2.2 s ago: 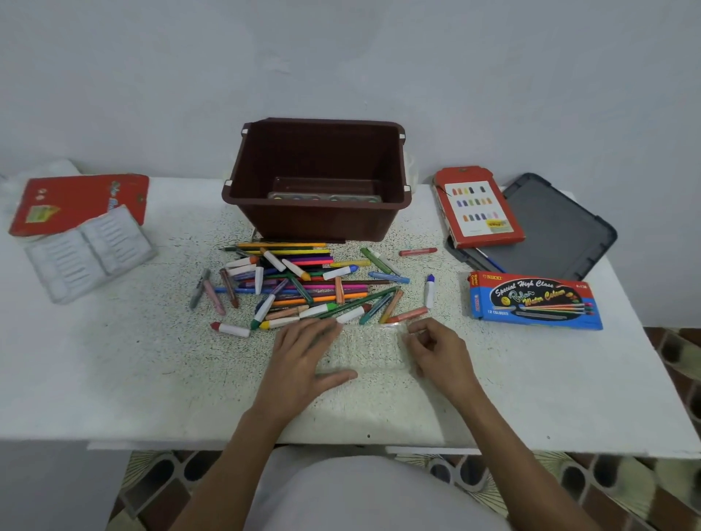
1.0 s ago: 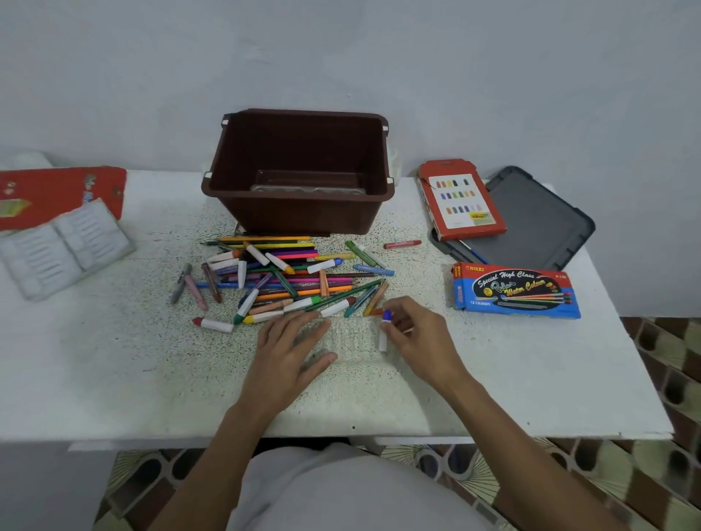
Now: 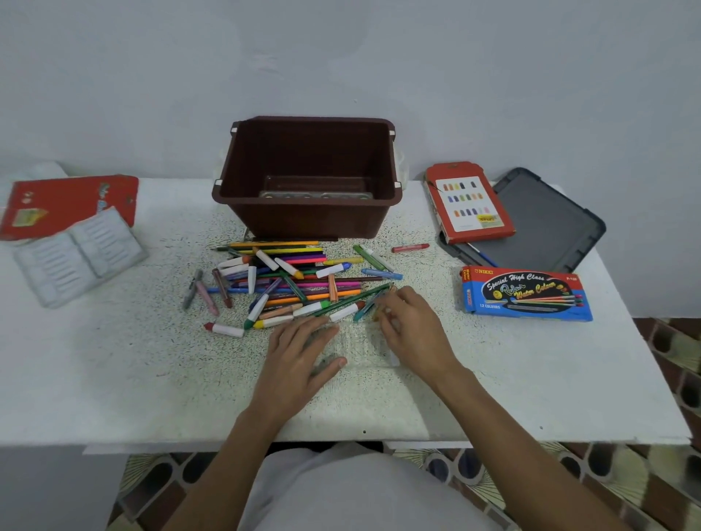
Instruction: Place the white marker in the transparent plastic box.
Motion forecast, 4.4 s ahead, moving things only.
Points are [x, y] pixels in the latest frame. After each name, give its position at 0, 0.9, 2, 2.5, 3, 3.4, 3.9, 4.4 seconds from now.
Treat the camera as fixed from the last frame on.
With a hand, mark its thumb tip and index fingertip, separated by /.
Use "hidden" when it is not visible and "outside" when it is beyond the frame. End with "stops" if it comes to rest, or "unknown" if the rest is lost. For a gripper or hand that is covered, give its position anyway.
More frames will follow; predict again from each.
white marker with brown tip: [346, 312] [362, 298] [384, 345] stops
white marker with blue tip: [333, 269] [333, 269] [333, 269] [333, 269] [333, 269] [333, 268] [359, 277] [383, 331]
right hand: [382, 314]/[375, 301] [377, 293]/[371, 288] [382, 335]/[376, 324] [396, 331]/[386, 319] [391, 267]/[385, 258] [346, 270]/[338, 255] [371, 273]/[367, 262] [389, 316]/[382, 312]

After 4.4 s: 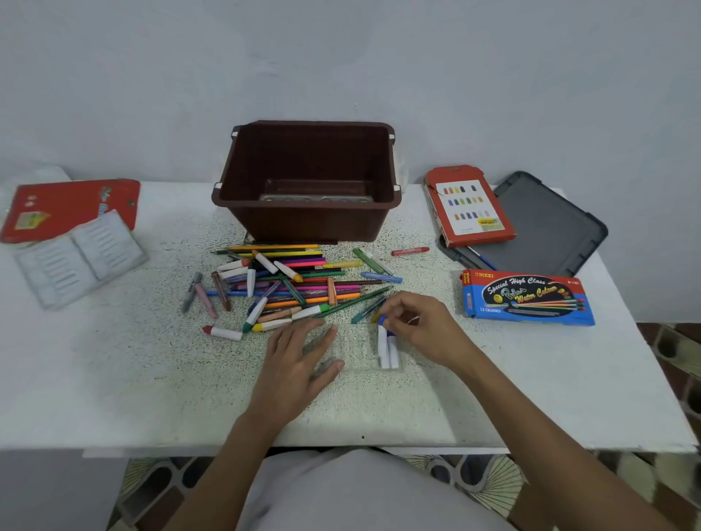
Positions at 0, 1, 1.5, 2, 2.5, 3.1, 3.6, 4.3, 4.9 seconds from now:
white marker with blue tip: [382, 335] [374, 350] stops
white marker with light green tip: [310, 311] [310, 311] [310, 311] [310, 311] [318, 309] [348, 326] [364, 347] stops
left hand: [337, 360]/[331, 330] [337, 360]/[331, 331] [314, 332]/[311, 313] [310, 310]/[310, 306] [311, 312]/[316, 298] [346, 322]/[345, 307] [367, 340]/[363, 321] [363, 349]/[358, 329] [267, 333]/[270, 320]
right hand: [388, 320]/[381, 316] [379, 346]/[378, 330] [377, 372]/[374, 345] stops

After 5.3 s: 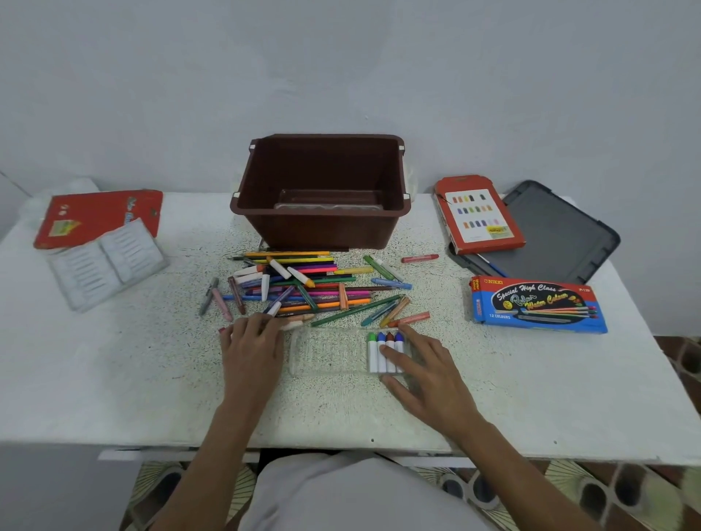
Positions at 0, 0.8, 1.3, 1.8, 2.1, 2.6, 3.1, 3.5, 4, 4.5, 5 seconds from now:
white marker with dark green tip: [273, 310] [273, 310] [273, 310] [273, 310] [273, 310] [274, 315] [337, 327] [347, 337] [356, 352] stops
left hand: [275, 331]/[276, 323] [359, 342]/[353, 327] [363, 346]/[363, 322] [365, 354]/[362, 333] [331, 338]/[331, 327] [271, 328]/[265, 313] [336, 332]/[333, 317] [345, 335]/[339, 319] [355, 345]/[356, 322] [353, 350]/[353, 333] [254, 335]/[240, 320]

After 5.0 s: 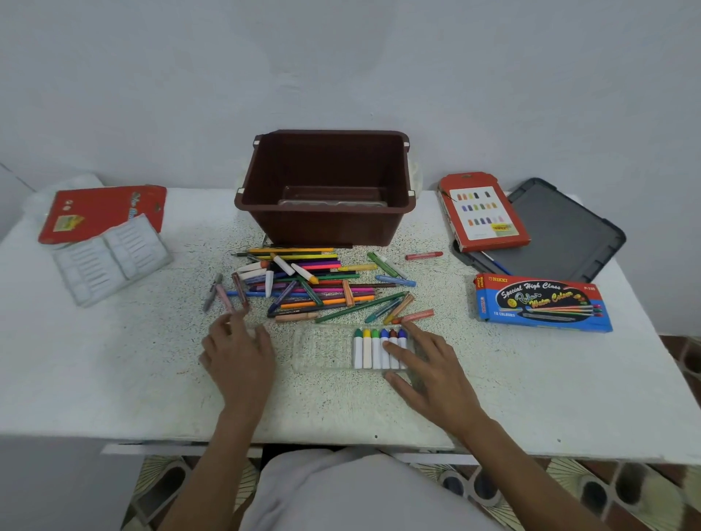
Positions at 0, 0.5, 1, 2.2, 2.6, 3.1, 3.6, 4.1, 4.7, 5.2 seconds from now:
white marker with red tip: [249, 327] [256, 323] [326, 322] [348, 350] stops
white marker with golden yellow tip: [305, 273] [305, 273] [305, 273] [305, 273] [305, 273] [313, 280] [322, 265] [335, 328] [339, 348] [339, 348]
left hand: [258, 331]/[244, 316] [248, 334]/[244, 320] [320, 323]/[314, 309] [344, 342]/[345, 329] [302, 289]/[306, 279] [304, 278]/[309, 273] [319, 270]/[319, 260] [341, 329]/[337, 308] [344, 341]/[338, 319] [339, 346]/[340, 325]

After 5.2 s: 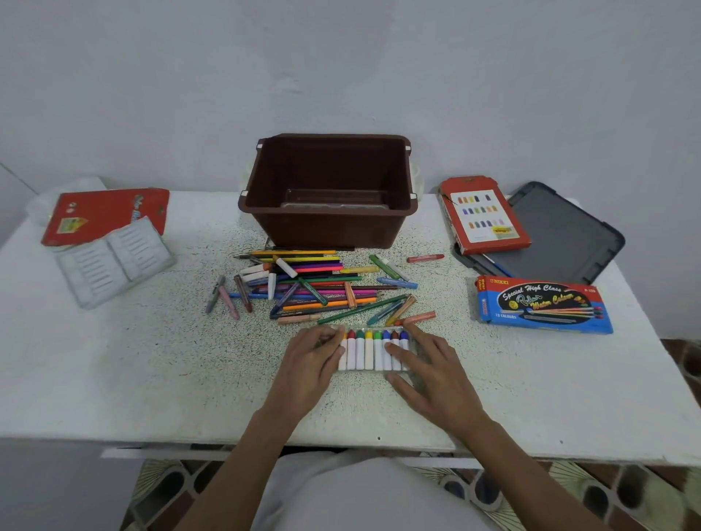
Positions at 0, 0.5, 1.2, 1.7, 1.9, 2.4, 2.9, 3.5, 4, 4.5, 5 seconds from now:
white marker with ochre tip: [285, 266] [285, 266] [293, 264] [299, 262] [314, 290] [332, 347] stops
white marker with black tip: [272, 285] [272, 285] [272, 285] [272, 285] [272, 285] [272, 285] [272, 285] [272, 285] [274, 278] [322, 330] [325, 350]
left hand: [342, 347]/[343, 327] [322, 316]/[321, 307] [294, 261]/[284, 267] [299, 268]/[298, 264] [319, 302]/[320, 292] [339, 350]/[331, 313] [330, 354]/[331, 333] [287, 300]/[283, 289] [279, 273]/[273, 263] [327, 328]/[321, 309] [333, 349]/[322, 328]

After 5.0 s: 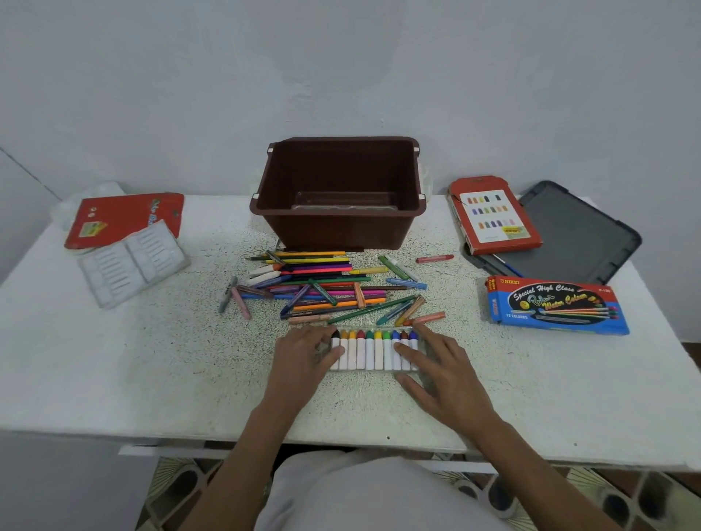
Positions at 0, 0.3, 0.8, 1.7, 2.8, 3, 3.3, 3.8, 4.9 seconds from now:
white marker with white tip: [263, 278] [263, 278] [263, 278] [265, 274] [326, 350] stops
white marker with orange tip: [264, 269] [264, 269] [264, 269] [264, 269] [264, 269] [264, 269] [264, 269] [264, 267] [315, 341]
left hand: [342, 349]/[332, 328] [339, 350]/[331, 333] [316, 320]/[318, 310] [264, 278]/[263, 263] [326, 347]/[326, 325] [324, 350]/[326, 331] [324, 346]/[326, 327] [261, 268]/[262, 257] [315, 337]/[316, 313]

